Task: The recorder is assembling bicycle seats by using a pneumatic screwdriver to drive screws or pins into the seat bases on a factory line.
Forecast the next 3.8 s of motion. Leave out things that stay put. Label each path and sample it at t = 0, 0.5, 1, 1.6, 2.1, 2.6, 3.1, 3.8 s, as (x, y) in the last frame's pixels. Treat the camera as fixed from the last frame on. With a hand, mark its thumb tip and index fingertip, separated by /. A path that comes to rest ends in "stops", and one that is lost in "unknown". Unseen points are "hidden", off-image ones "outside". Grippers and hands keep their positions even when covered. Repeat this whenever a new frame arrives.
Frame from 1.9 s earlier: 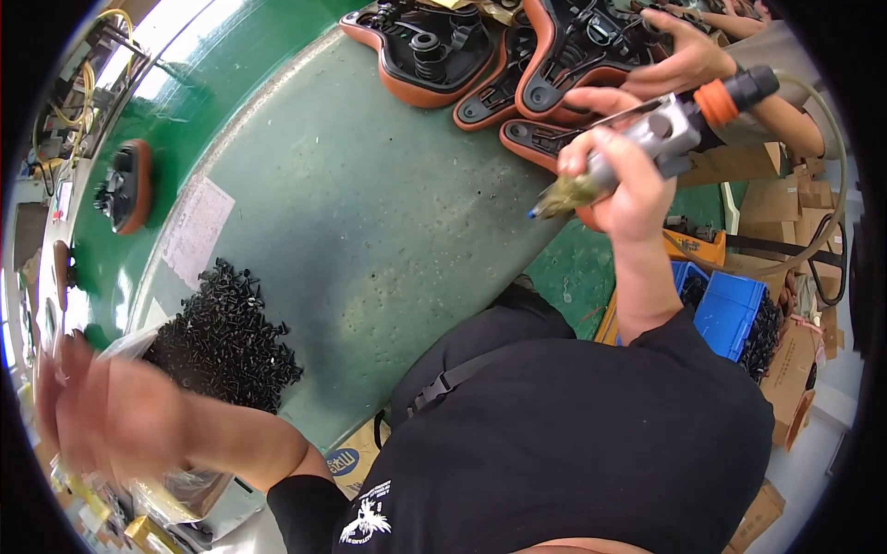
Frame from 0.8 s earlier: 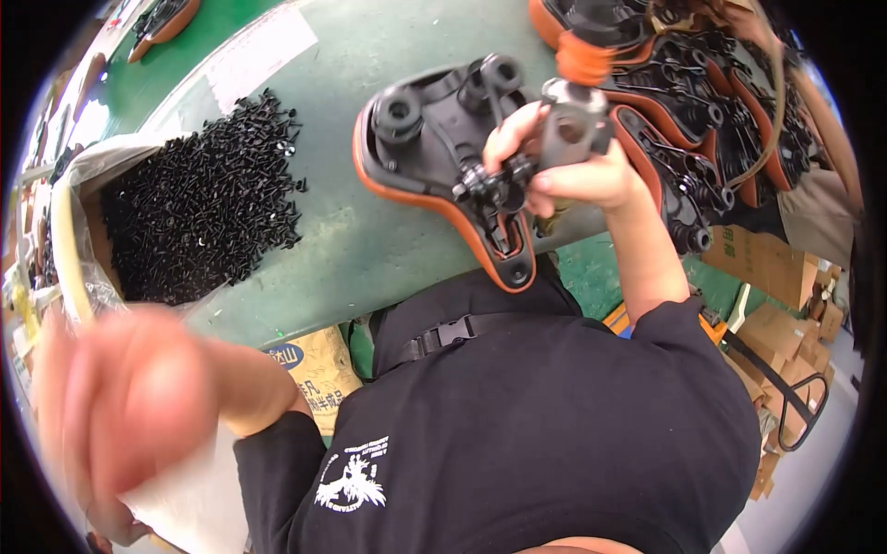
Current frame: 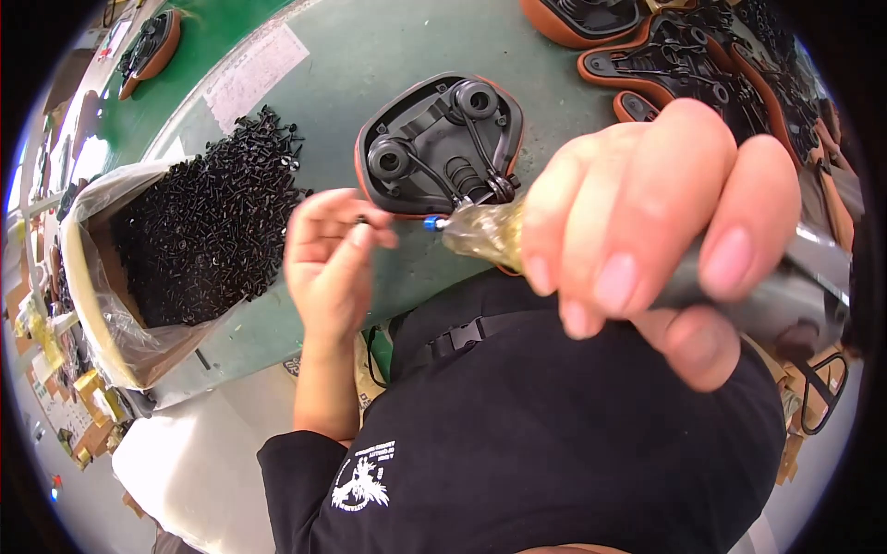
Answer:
pneumatic screwdriver: (665, 263) (668, 271) (487, 219) (371, 241) (351, 205) (642, 205) (741, 260) (708, 174)
brown bicycle saddle: (443, 152) (443, 152) (442, 160) (456, 154) (461, 166) (462, 168) (462, 168) (470, 176)
small black screw: (363, 220) (428, 243) (304, 197) hidden hidden hidden hidden hidden
small black screw: hidden hidden hidden hidden hidden hidden (493, 224) (523, 102)
left hand: (359, 224)/(352, 202) (428, 248)/(453, 223) (407, 170)/(374, 132) (422, 162)/(386, 145) (422, 166)/(385, 141) (313, 189)/(309, 188) (482, 234)/(503, 207) (457, 153)/(466, 90)
right hand: (712, 316)/(787, 198) (652, 392)/(719, 286) (458, 226)/(397, 158) (389, 232)/(326, 190) (342, 207)/(297, 156) (669, 242)/(701, 151) (744, 356)/(816, 289) (626, 162)/(670, 95)

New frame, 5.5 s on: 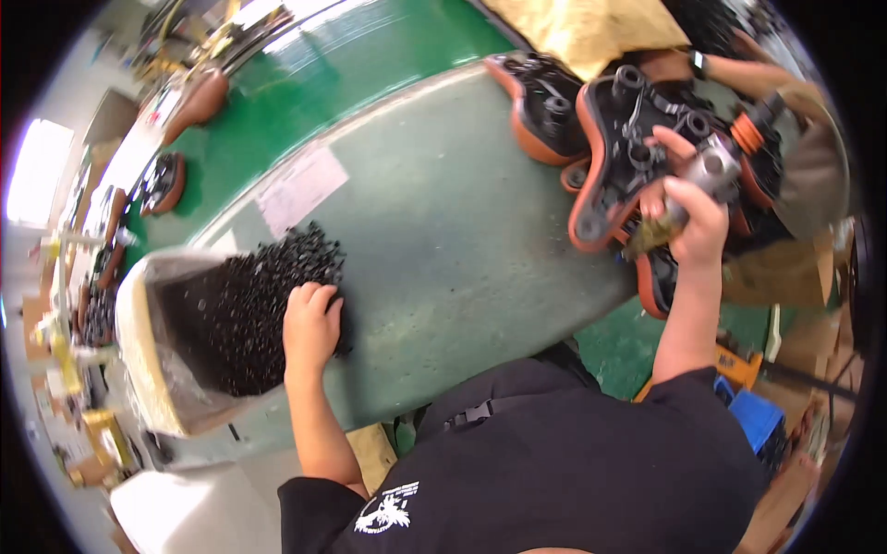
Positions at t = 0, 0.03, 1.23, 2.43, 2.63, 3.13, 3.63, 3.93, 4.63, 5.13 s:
pneumatic screwdriver: (700, 180) (698, 189) (585, 329) (443, 337) (435, 279) (515, 317) (606, 334) (643, 328) (619, 302) (546, 302)
brown bicycle saddle: (631, 145) (617, 151) (468, 269) (480, 269) (479, 274) (466, 283) (466, 283) (466, 283) (472, 297) (472, 303)
small black screw: hidden hidden hidden hidden hidden hidden (473, 326) (495, 333) (502, 278) hidden
left hand: (334, 299)/(329, 290) (336, 300)/(331, 292) (453, 343)/(459, 318) (453, 274)/(437, 244) (456, 272)/(431, 246) (355, 302)/(347, 292) (459, 320)/(473, 312) (489, 337)/(499, 316) (467, 274)/(470, 229) (475, 273)/(469, 245)
right hand: (673, 182)/(652, 130) (668, 197)/(643, 138) (588, 365)/(601, 310) (429, 334)/(429, 317) (404, 279)/(397, 260) (531, 332)/(507, 289) (641, 383)/(662, 336) (637, 378)/(668, 329) (569, 307)/(577, 268) (493, 300)/(493, 274)

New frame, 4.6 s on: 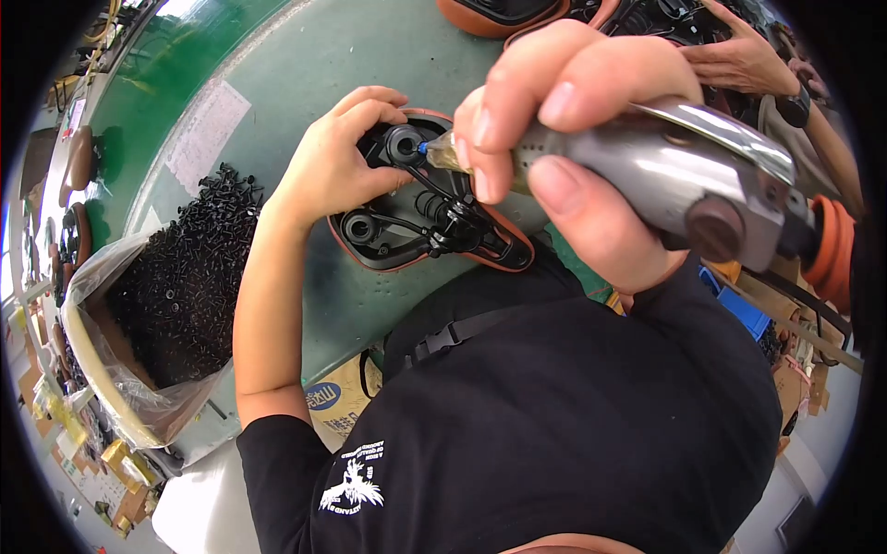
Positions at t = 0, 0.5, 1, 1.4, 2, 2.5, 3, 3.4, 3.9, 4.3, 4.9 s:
pneumatic screwdriver: (638, 173) (504, 182) (467, 103) (489, 91) (700, 33) (550, 100) (623, 133) (574, 262) (621, 218) (569, 171) (361, 229)
brown bicycle saddle: (416, 197) (417, 204) (424, 202) (433, 210) (119, 119) stops
brown bicycle saddle: hidden outside outside outside (635, 1) (416, 124) (387, 171) (387, 171) (401, 164) (398, 167) (397, 174)
small black screw: hidden hidden hidden hidden hidden hidden (331, 253) (399, 275) (375, 195) (363, 185) (256, 258)
left hand: (404, 170)/(399, 116) (414, 167)/(401, 135) (419, 158)/(406, 127) (415, 165)/(421, 121) (250, 208)/(238, 210) (266, 243)/(265, 239) (325, 259)/(321, 226) (394, 283)/(396, 251) (367, 192)/(317, 163) (373, 191)/(332, 176) (360, 198)/(321, 178)
right hand: (544, 187)/(554, 104) (425, 193)/(413, 152) (396, 133)/(357, 95) (397, 148)/(359, 102) (685, 17)/outside (525, 165)/(465, 122) (625, 203)/(578, 56) (554, 328)/(566, 247) (647, 314)/(707, 284) (608, 201)/(622, 57) (410, 237)/(276, 207)

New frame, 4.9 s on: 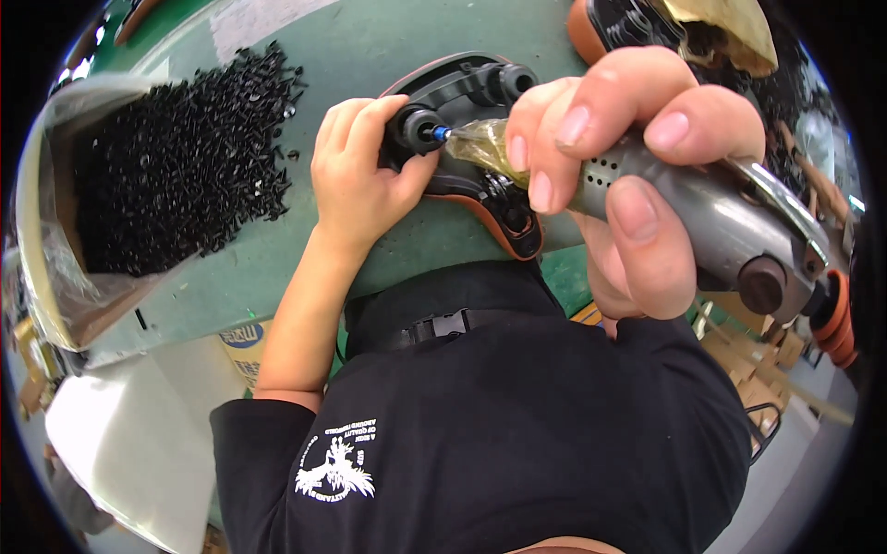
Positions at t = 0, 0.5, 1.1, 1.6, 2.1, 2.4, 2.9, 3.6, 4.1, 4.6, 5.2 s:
pneumatic screwdriver: (665, 201) (495, 187) (559, 253) (720, 267) (779, 296) (785, 286) (705, 188) (756, 228) outside outside (576, 52)
brown bicycle saddle: (464, 138) (482, 134) (474, 158) (469, 149) (469, 149) (477, 163) (476, 174) (462, 154) hidden hidden hidden
brown bicycle saddle: (617, 28) (617, 28) (617, 28) (617, 28) (617, 28) (617, 28) (617, 28) (617, 28) (617, 28) (637, 7) outside
small black screw: hidden hidden hidden (393, 155) (504, 210) (747, 187) hidden hidden hidden hidden hidden
left hand: (420, 143)/(400, 102) (429, 147)/(403, 120) (423, 197)/(395, 156) (369, 150)/(388, 135) (497, 202)/(522, 188) (449, 135)/(482, 74) (479, 139)/(484, 111) (449, 110)/(459, 68) (287, 112)/(267, 116) (298, 176)/(286, 174) (342, 146)/(338, 142)
right hand: (631, 223)/(697, 142) (475, 190)/(471, 125) (568, 284)/(582, 203) (720, 316)/(789, 277) (746, 335)/(809, 298) (726, 294)/(804, 266) (603, 136)/(647, 97) (680, 165)/(723, 128) outside outside (525, 59)/(533, 45)

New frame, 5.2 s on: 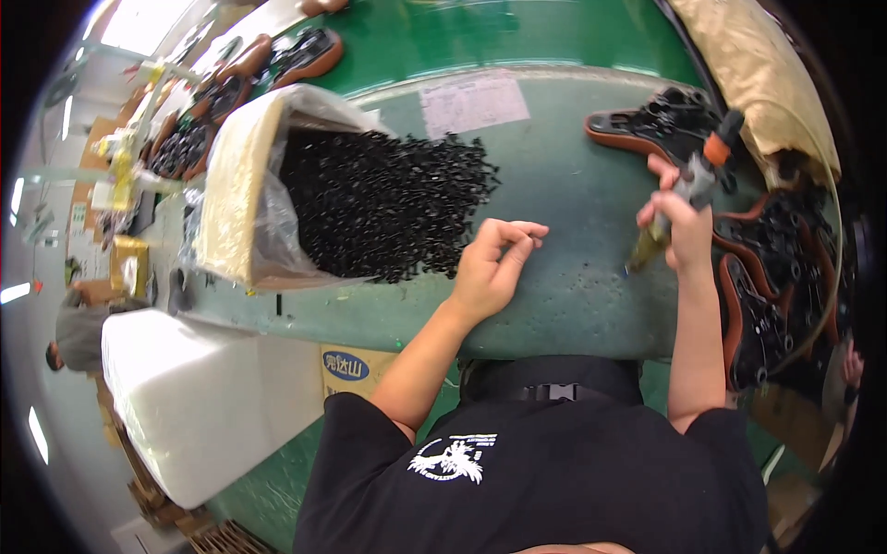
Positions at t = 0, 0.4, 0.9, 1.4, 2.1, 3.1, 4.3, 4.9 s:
pneumatic screwdriver: (686, 194) (658, 166) (751, 304) (754, 355) (715, 307) (615, 263) (771, 349) (785, 356)
brown bicycle saddle: (665, 132) (660, 145) (615, 256) (615, 256) (609, 260) (601, 267) (644, 267) (615, 279)
small black screw: hidden (521, 248) (542, 249) (587, 315) (617, 256) hidden hidden hidden
small black screw: hidden hidden hidden hidden hidden hidden (622, 315) (741, 277)
left hand: (523, 241)/(521, 238) (515, 249)/(518, 250) (534, 251)/(537, 236) (584, 322)/(594, 306) (581, 263)/(574, 220) (582, 263)/(566, 237) (615, 329)/(631, 300) (613, 259)/(636, 207)
right hand: (652, 198)/(658, 187) (633, 168)/(635, 154) (719, 313)/(724, 291) (725, 379)/(763, 336) (688, 308)/(709, 264) (579, 253)/(582, 219) (765, 390)/(804, 350) (750, 342)/(790, 316)

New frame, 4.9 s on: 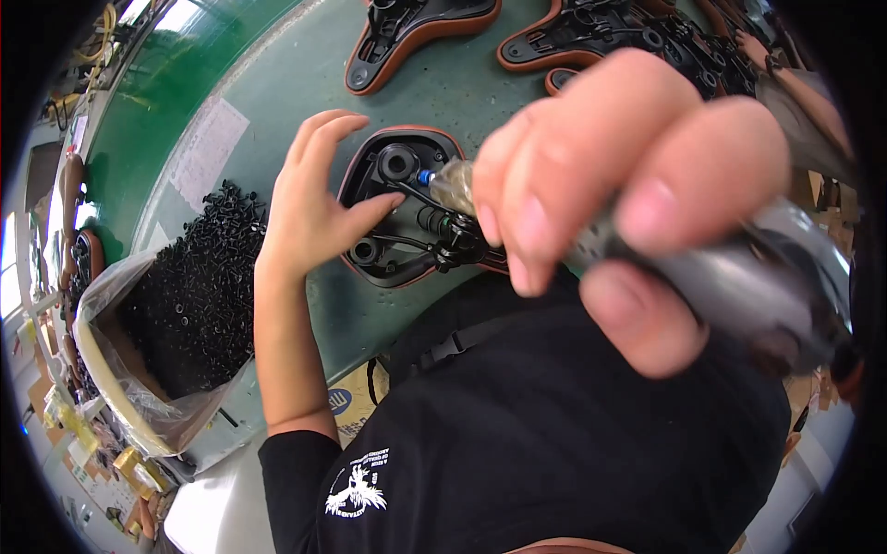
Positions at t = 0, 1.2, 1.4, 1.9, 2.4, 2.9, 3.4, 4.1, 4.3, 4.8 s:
pneumatic screwdriver: (665, 249) (525, 180) (546, 13) (425, 43) (618, 137) (485, 290) (487, 296) (362, 353) (348, 286) (431, 267)
brown bicycle saddle: (409, 208) (400, 220) (170, 153) (101, 159) stops
brown bicycle saddle: (416, 30) (416, 30) (416, 30) (371, 30) (389, 201) (389, 201) (389, 201) (350, 229) (341, 252) (290, 287)
small black screw: hidden hidden hidden hidden hidden (388, 255) (293, 269) hidden hidden hidden
left hand: (388, 192)/(365, 125) (368, 193)/(353, 158) (127, 197)/(117, 209) (285, 254)/(277, 251) (266, 245)/(268, 253) (384, 261)/(386, 244) (352, 246)/(290, 209) (377, 220)/(342, 202) (383, 218)/(348, 202) (266, 230)/(253, 233)
right hand: (567, 239)/(612, 169) (447, 193)/(417, 126) (476, 24)/outside (402, 78)/(397, 63) (568, 181)/(556, 135) (492, 323)/(497, 238) (491, 325)/(467, 265) (353, 329)/(322, 335) (318, 280)/(305, 272) (401, 293)/(383, 223)

